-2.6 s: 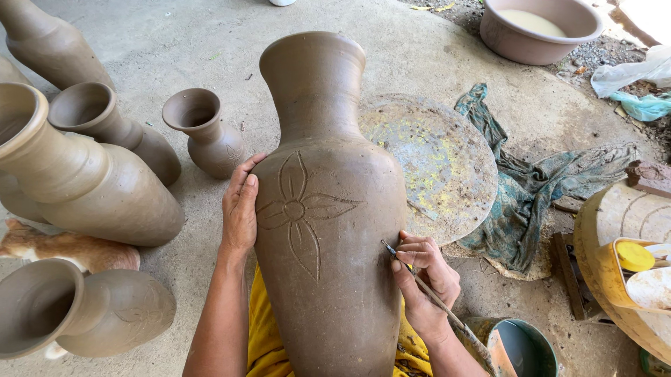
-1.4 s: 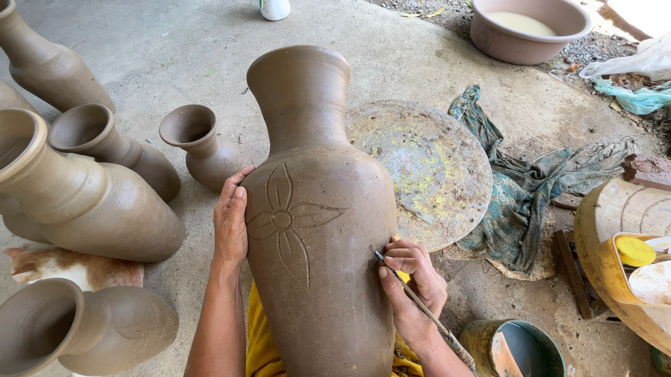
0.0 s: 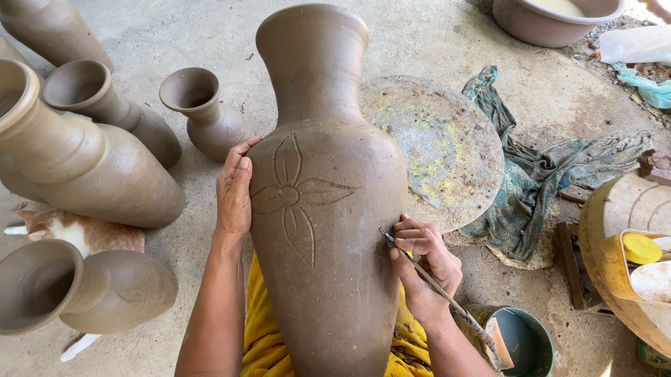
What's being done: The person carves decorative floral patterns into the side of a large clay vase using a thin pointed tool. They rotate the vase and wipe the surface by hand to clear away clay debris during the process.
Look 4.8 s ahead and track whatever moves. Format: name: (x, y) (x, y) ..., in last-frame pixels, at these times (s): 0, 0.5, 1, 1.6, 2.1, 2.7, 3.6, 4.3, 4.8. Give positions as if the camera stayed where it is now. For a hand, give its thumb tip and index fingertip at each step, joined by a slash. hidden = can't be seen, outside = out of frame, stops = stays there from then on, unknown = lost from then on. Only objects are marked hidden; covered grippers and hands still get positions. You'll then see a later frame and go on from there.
thin pointed carving tool: (438, 290) (439, 293) (424, 302) (422, 300) (421, 296) (448, 294) (452, 265) (449, 273) (439, 293)
right hand: (391, 248)/(398, 247) (394, 248)/(401, 250) (389, 250)/(397, 255) (385, 255)/(396, 259) (384, 263)/(396, 264) (390, 264)/(406, 261) (394, 248)/(406, 240) (399, 246)/(411, 247) (398, 252)/(407, 257)

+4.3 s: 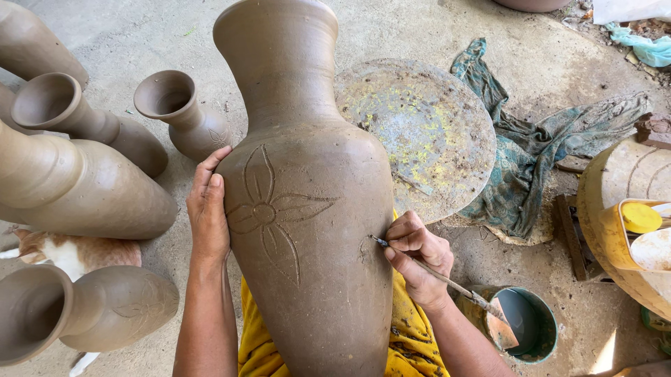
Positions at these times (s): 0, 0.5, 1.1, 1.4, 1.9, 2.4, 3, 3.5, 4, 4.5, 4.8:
thin pointed carving tool: (438, 276) (430, 297) (422, 312) (422, 321) (419, 327) (419, 311) (400, 322) (402, 329) (412, 343) (423, 351) (439, 327)
right hand: (385, 250)/(397, 251) (385, 256)/(394, 261) (385, 266)/(393, 273) (382, 270)/(391, 277) (377, 276)/(388, 281) (379, 263)/(386, 268) (368, 272)/(379, 282) (366, 282)/(381, 289) (368, 296)/(381, 302) (377, 310)/(391, 315) (390, 291)/(404, 296)

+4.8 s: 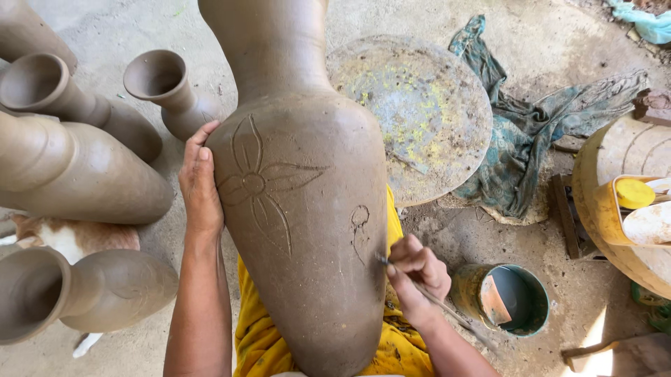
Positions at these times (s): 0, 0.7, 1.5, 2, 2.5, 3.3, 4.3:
thin pointed carving tool: (436, 301) (417, 290) (432, 327) (444, 315) (421, 284) (438, 273) (446, 314)
right hand: (387, 267)/(401, 271) (381, 243)/(390, 249) (382, 283)/(397, 288) (381, 300)/(401, 300) (376, 248)/(388, 253) (383, 238)/(396, 243) (386, 276)/(401, 285)

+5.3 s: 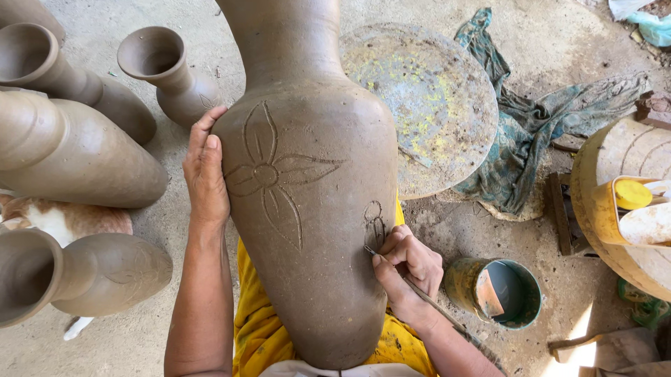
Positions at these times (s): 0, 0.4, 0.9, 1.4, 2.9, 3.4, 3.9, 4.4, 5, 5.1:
large clay vase with carved flowers: (309, 160) (309, 160) (306, 157) (328, 161) (319, 156) stops
thin pointed carving tool: (432, 304) (447, 313) (485, 273) (471, 192) (397, 148) (404, 134) (419, 107) (427, 83) (446, 151) (441, 154)
left hand: (214, 137)/(225, 113) (213, 139)/(224, 112) (360, 338)/(390, 297) (274, 143)/(230, 87) (258, 133)/(241, 101) stops
right hand: (378, 255)/(395, 267) (390, 282)/(407, 290) (444, 234)/(456, 225) (415, 214)/(424, 202) (364, 196)/(362, 182) (361, 183)/(362, 165) (362, 158)/(372, 143) (365, 138)/(378, 122) (383, 194)/(394, 176) (384, 198)/(391, 179)

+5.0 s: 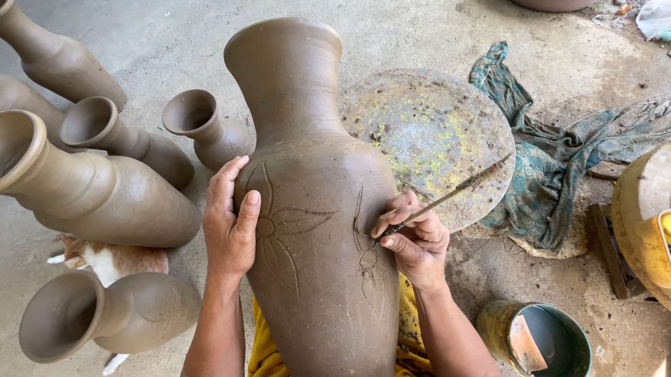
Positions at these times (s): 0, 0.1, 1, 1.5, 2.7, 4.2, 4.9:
thin pointed carving tool: (442, 199) (439, 201) (437, 181) (425, 143) (447, 211) (456, 258) (447, 256)
right hand: (382, 242)/(392, 225) (383, 246)/(390, 227) (384, 222)/(393, 208) (374, 197)/(379, 181) (388, 246)/(395, 230) (400, 255)/(408, 248) (389, 256)/(397, 247)

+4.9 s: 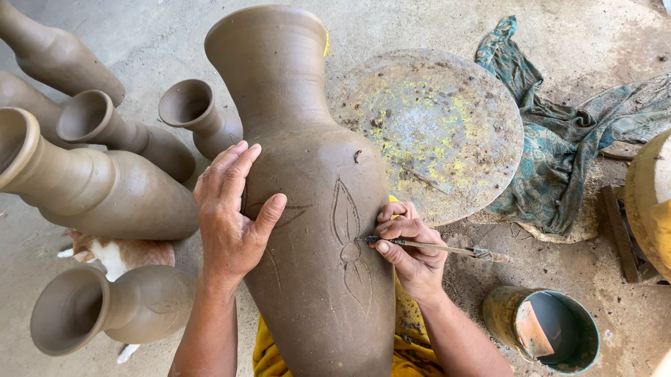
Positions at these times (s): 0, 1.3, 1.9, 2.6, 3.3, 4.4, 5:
large clay vase with carved flowers: (304, 197) (304, 190) (305, 192) (305, 193) (310, 189) (306, 193) (295, 218)
thin pointed carving tool: (436, 247) (440, 238) (445, 239) (438, 266) (450, 234) (486, 245) (411, 238)
left hand: (286, 196)/(254, 150) (284, 198)/(251, 152) (284, 197)/(252, 152) (283, 196)/(250, 150) (286, 195)/(253, 150) (330, 230)/(289, 165) (220, 201)/(202, 162)
right hand: (376, 248)/(385, 239) (396, 234)/(406, 231) (403, 231)/(412, 231) (380, 262)/(392, 257) (405, 233)/(415, 230) (443, 231)/(453, 229) (390, 248)/(382, 243)

